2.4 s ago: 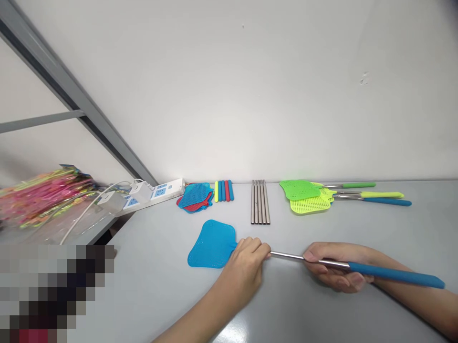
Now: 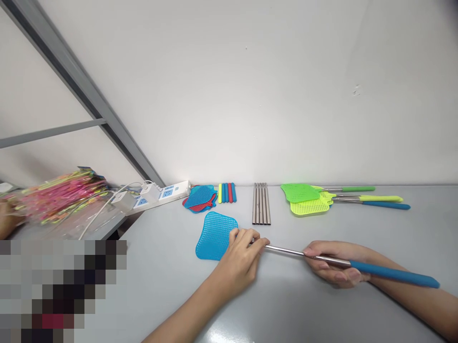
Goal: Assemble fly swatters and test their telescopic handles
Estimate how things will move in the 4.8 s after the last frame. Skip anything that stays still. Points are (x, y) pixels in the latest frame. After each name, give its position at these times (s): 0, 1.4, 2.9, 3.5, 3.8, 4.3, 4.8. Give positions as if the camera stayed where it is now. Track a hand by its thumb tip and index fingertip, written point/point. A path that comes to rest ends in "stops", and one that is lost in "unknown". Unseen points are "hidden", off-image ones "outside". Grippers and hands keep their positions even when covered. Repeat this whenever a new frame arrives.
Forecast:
blue telescopic fly swatter: (306, 255) (300, 273) (294, 267) (297, 268) (297, 272) stops
left hand: (257, 248)/(271, 244) (286, 271)/(275, 275) (270, 260)/(259, 265) (281, 271)/(262, 269) (288, 274)/(276, 275) (289, 276)/(283, 277) (289, 278)/(277, 280)
right hand: (306, 251)/(323, 266) (289, 263)/(309, 284) (295, 260)/(314, 284) (296, 263)/(314, 285) (293, 263)/(313, 290) stops

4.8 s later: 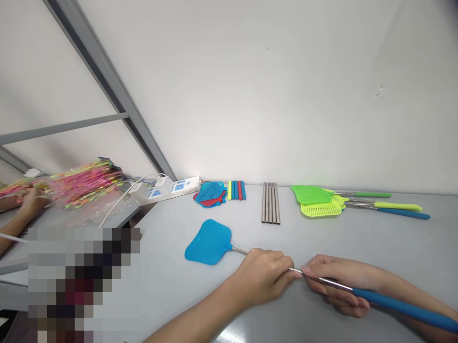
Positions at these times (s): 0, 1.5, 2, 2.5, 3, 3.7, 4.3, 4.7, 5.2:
blue telescopic fly swatter: (306, 273) (294, 266) (292, 266) (293, 266) (295, 266) (294, 266) (289, 261) (289, 259) (287, 255)
left hand: (298, 276)/(285, 278) (297, 270)/(279, 274) (295, 270)/(280, 274) (295, 269)/(281, 273) (297, 270)/(281, 272) (296, 270)/(280, 270) (291, 268)/(267, 260) (285, 263)/(261, 255) (277, 257)/(255, 249)
right hand: (301, 264)/(321, 292) (304, 268)/(320, 287) (304, 265)/(318, 286) (303, 264)/(321, 287) (303, 263)/(324, 289) (303, 262)/(319, 287) (299, 261)/(314, 285) stops

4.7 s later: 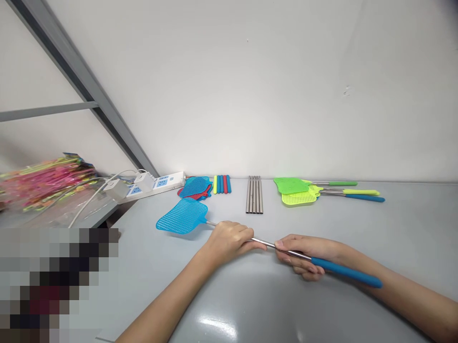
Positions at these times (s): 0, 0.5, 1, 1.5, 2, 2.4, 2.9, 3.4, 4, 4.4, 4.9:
blue telescopic fly swatter: (268, 244) (266, 241) (265, 239) (265, 238) stops
left hand: (264, 248)/(243, 243) (258, 243)/(238, 238) (252, 240)/(233, 236) (250, 237)/(230, 235) (249, 235)/(228, 234) (249, 234)/(228, 233) (248, 234)/(229, 233) (247, 233)/(226, 232) (244, 230)/(223, 231) (240, 229)/(220, 229) (237, 228)/(218, 228)
right hand: (276, 244)/(289, 263) (275, 242)/(288, 261) (275, 239)/(287, 258) (275, 238)/(288, 257) (278, 236)/(290, 256) (280, 236)/(293, 256) (282, 237)/(294, 256) stops

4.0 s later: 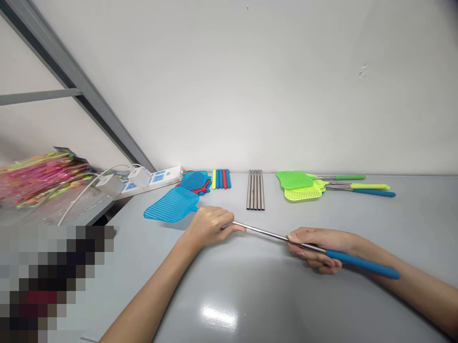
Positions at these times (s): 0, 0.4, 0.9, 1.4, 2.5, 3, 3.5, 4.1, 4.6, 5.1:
left hand: (245, 229)/(223, 229) (241, 227)/(220, 227) (238, 226)/(217, 226) (226, 221)/(206, 221) (256, 236)/(249, 238) (257, 239)/(259, 240) (258, 235)/(255, 234) (250, 233)/(234, 232) (244, 233)/(226, 231) (241, 232)/(222, 229)
right hand: (288, 236)/(301, 256) (289, 236)/(302, 256) (288, 236)/(304, 257) (289, 236)/(304, 258) (295, 238)/(308, 253) (298, 243)/(282, 247) (294, 240)/(279, 244) stops

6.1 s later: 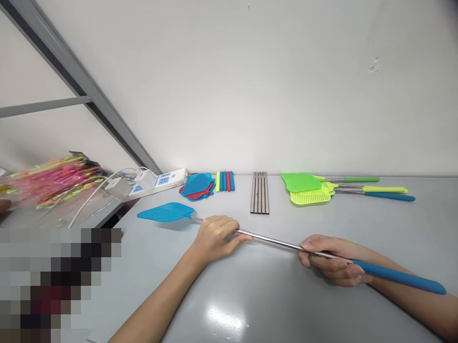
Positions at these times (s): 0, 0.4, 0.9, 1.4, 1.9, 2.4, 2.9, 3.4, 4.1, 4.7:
blue telescopic fly swatter: (283, 244) (285, 245) (282, 254) (282, 257) (278, 253) (277, 253) (268, 250) (263, 245) (269, 248) (283, 256)
left hand: (249, 237)/(234, 237) (253, 239)/(241, 241) (280, 259)/(269, 263) (283, 261)/(271, 266) (278, 256)/(265, 260) (276, 255)/(260, 258) (269, 250)/(252, 252) (264, 246)/(246, 249) (260, 246)/(244, 249) (283, 263)/(268, 261)
right hand: (303, 245)/(305, 263) (306, 246)/(300, 262) (299, 251)/(292, 274) (297, 253)/(316, 273) (296, 250)/(315, 272) (295, 251)/(315, 275) stops

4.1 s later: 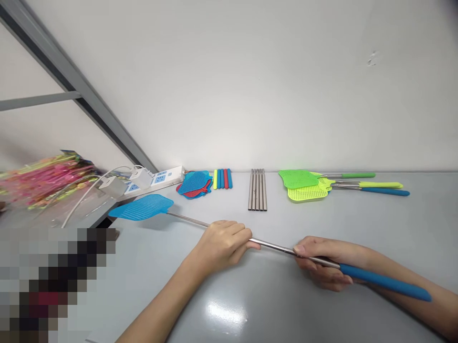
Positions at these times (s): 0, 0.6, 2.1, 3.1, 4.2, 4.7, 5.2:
blue telescopic fly swatter: (268, 244) (281, 252) (283, 256) (282, 255) (281, 254) (283, 256) (279, 254)
left hand: (258, 243)/(242, 245) (281, 259)/(266, 257) (278, 258)/(276, 261) (282, 260)/(276, 258) (282, 260)/(274, 257) (284, 264)/(275, 258) (282, 262)/(267, 257)

